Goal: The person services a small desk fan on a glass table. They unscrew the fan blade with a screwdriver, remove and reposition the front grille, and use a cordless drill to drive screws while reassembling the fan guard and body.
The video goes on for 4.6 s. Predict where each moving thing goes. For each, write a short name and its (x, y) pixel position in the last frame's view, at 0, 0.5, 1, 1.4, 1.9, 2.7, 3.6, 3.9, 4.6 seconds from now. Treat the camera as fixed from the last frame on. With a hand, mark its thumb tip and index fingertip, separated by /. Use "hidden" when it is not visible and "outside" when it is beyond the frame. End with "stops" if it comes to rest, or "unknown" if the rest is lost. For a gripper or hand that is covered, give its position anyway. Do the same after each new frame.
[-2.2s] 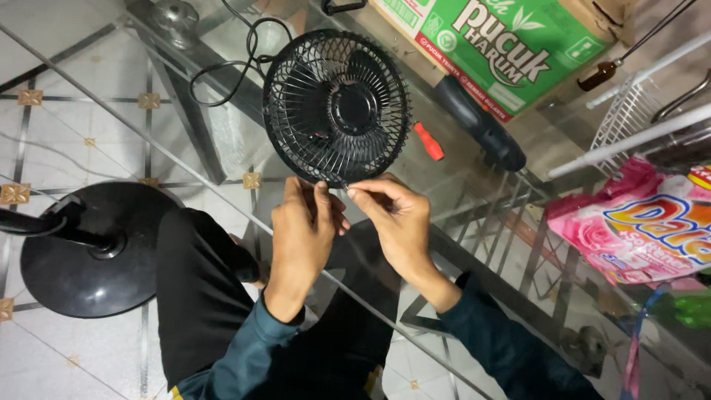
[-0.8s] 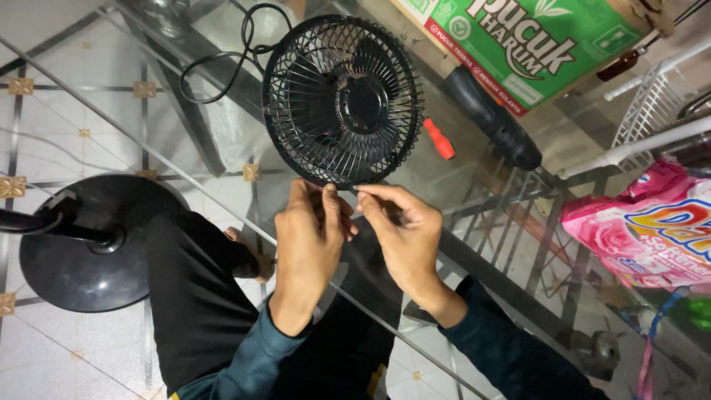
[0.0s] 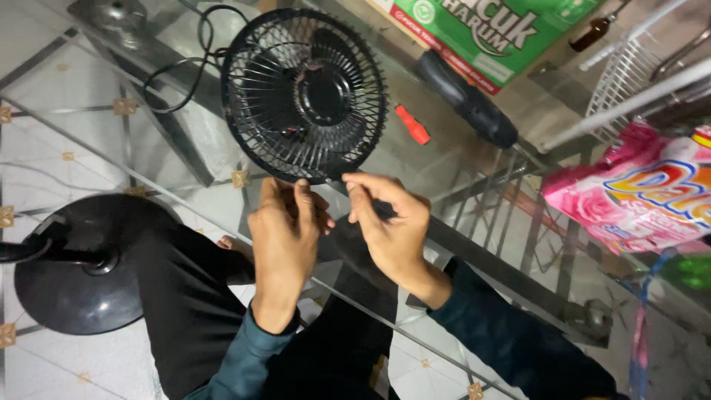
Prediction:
small black desk fan: (303, 96) (304, 103) (306, 102) (309, 106) (315, 103) (313, 105) (311, 76) stops
black cordless drill with orange trigger: (468, 100) (468, 99) (567, 69) (558, 170) (496, 181) (487, 195) (465, 146) (462, 155) (471, 148)
left hand: (305, 179)/(304, 199) (305, 187)/(304, 203) (306, 186)/(304, 200) (309, 188)/(308, 204) (311, 184)/(310, 202) (311, 185)/(310, 198) (295, 156)/(299, 165) stops
right hand: (356, 186)/(352, 176) (443, 110)/(469, 75) (523, 78)/(553, 42) (538, 169)/(555, 120) (454, 193)/(484, 151) (444, 208)/(472, 168) (417, 158)/(444, 125) (414, 164)/(441, 135) (417, 161)/(444, 135)

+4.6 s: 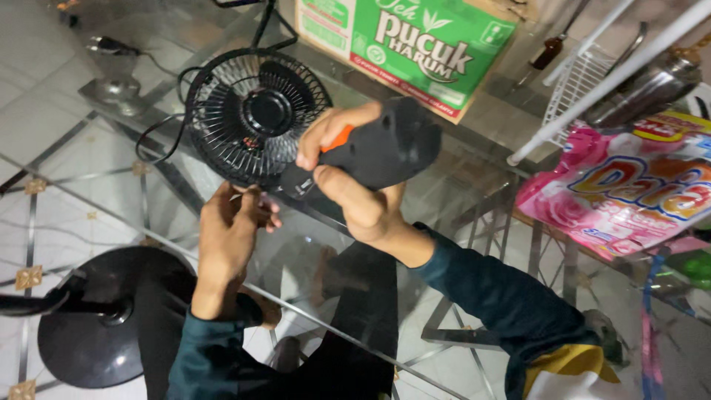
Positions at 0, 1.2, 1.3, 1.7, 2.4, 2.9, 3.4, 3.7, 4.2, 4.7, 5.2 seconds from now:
black cordless drill with orange trigger: (364, 154) (354, 168) (355, 169) (355, 166) (455, 83) (416, 66) (390, 107) (388, 114) (396, 113) (407, 119) (408, 122)
left hand: (252, 189)/(260, 194) (250, 185)/(258, 196) (249, 184)/(258, 197) (252, 186)/(259, 197) (247, 185)/(254, 203) (252, 188)/(271, 203) (250, 189)/(270, 209) (249, 187)/(269, 209) (249, 185)/(270, 208) (250, 188)/(269, 200) (234, 189)/(245, 196)
right hand: (321, 172)/(334, 145) (317, 178)/(325, 153) (317, 178)/(324, 154) (319, 175)/(326, 152) (399, 106)/(413, 33) (399, 88)/(408, 68) (360, 116)/(362, 77) (351, 120)/(362, 88) (350, 120)/(363, 79) (362, 120)/(382, 97) (361, 121)/(380, 94)

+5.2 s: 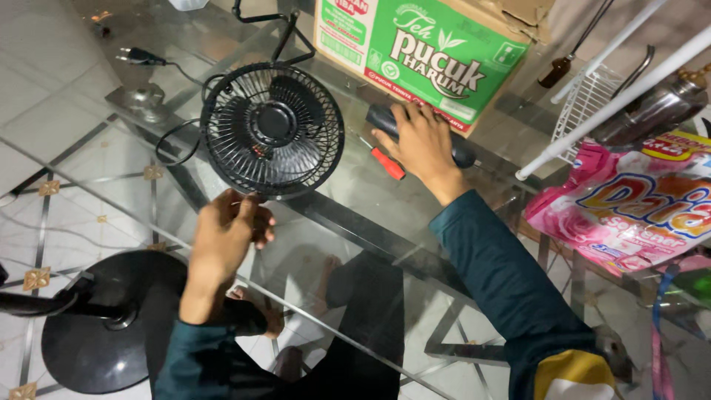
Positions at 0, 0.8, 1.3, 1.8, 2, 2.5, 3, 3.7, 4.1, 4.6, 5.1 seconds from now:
black cordless drill with orange trigger: (421, 136) (402, 116) stops
small silver screw: hidden hidden hidden (326, 48) (328, 69) (334, 121) (333, 123) (332, 122) (334, 123) (336, 130) (338, 129)
left hand: (253, 195)/(262, 203) (196, 162)/(180, 156) (198, 160)/(180, 155) (200, 162)/(182, 158) (196, 161)/(180, 155) (198, 169)/(180, 162) (192, 170)/(176, 163) (189, 169)/(172, 163) (187, 172)/(171, 165) (192, 107)/(187, 102) (332, 90)/(319, 91)
right hand: (376, 134)/(394, 108) (347, 61)/(337, 59) (343, 65)/(336, 65) (325, 48)/(326, 45) (337, 70)/(334, 66) (339, 121)/(336, 117) (339, 125)/(337, 122) (340, 124)/(334, 119) (340, 126)/(337, 122) (342, 125)/(340, 123) (342, 126)/(344, 124)

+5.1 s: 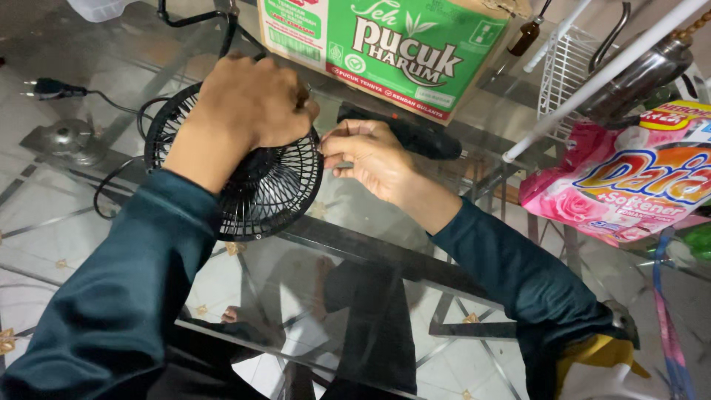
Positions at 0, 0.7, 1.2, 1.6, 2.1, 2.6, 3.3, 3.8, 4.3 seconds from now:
black cordless drill with orange trigger: (402, 130) (402, 130) (402, 130) (402, 130) (402, 130) (392, 136) (457, 44) (484, 57) (459, 63)
left hand: (306, 106)/(290, 107) (298, 104)/(282, 97) (292, 99)/(279, 92) (294, 99)/(269, 83) (291, 101)/(268, 88) (288, 96)/(272, 83) (291, 98)/(275, 94) (283, 98)/(268, 96) (297, 96)/(274, 94)
right hand: (324, 144)/(326, 141) (324, 143)/(323, 142) (320, 144)/(321, 142) (321, 147)/(322, 142) (325, 145)/(324, 142) (374, 142)/(371, 91) (424, 76)/(439, 41) (456, 14)/outside (418, 40)/(419, 19)

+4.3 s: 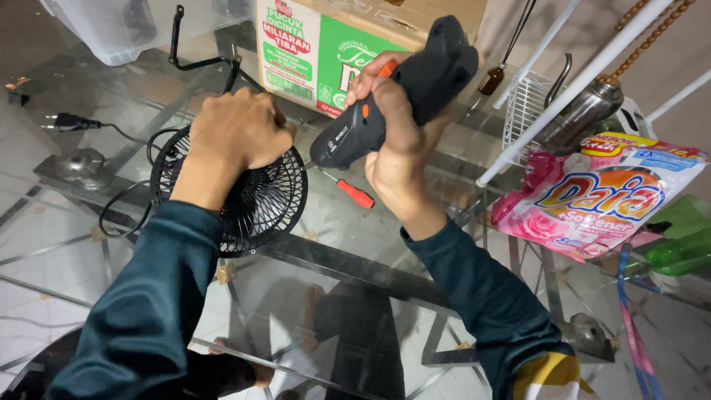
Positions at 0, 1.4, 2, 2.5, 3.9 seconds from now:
small black desk fan: (229, 183) (228, 182) (227, 182) (228, 185) (204, 174)
black cordless drill with orange trigger: (398, 98) (379, 117) (367, 122) (415, 76) (369, 159)
left hand: (290, 127)/(270, 125) (291, 127)/(268, 127) (289, 129)/(271, 127) (287, 128)/(274, 126) (266, 124)/(261, 123)
right hand: (382, 83)/(383, 68) (352, 108)/(352, 108) (346, 118)/(348, 121) (426, 50)/(423, 21) (332, 154)/(353, 125)

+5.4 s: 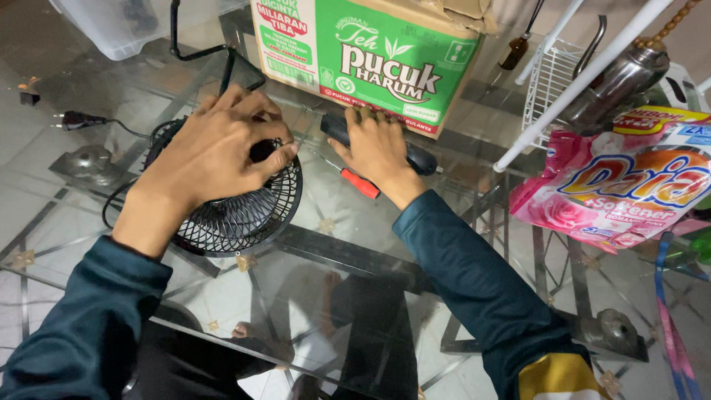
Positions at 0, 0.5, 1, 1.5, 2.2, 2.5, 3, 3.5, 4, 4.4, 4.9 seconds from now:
small silver screw: hidden hidden hidden hidden hidden (290, 103) (227, 83) (80, 213) (121, 221) (117, 223) (123, 222)
left hand: (289, 155)/(282, 145) (275, 134)/(265, 128) (184, 126)/(178, 101) (108, 190)/(99, 160) (112, 180)/(98, 151) (83, 181)/(90, 157) (73, 192)/(93, 190) (128, 230)/(135, 225) stops
right hand: (333, 142)/(354, 112) (328, 143)/(352, 116) (328, 129)/(347, 108) (309, 86)/(292, 84) (287, 91)/(288, 100) (293, 95)/(292, 95) (228, 79)/(226, 67) (85, 210)/(70, 198) (116, 204)/(108, 208) (116, 201)/(105, 207) (123, 206)/(111, 208)

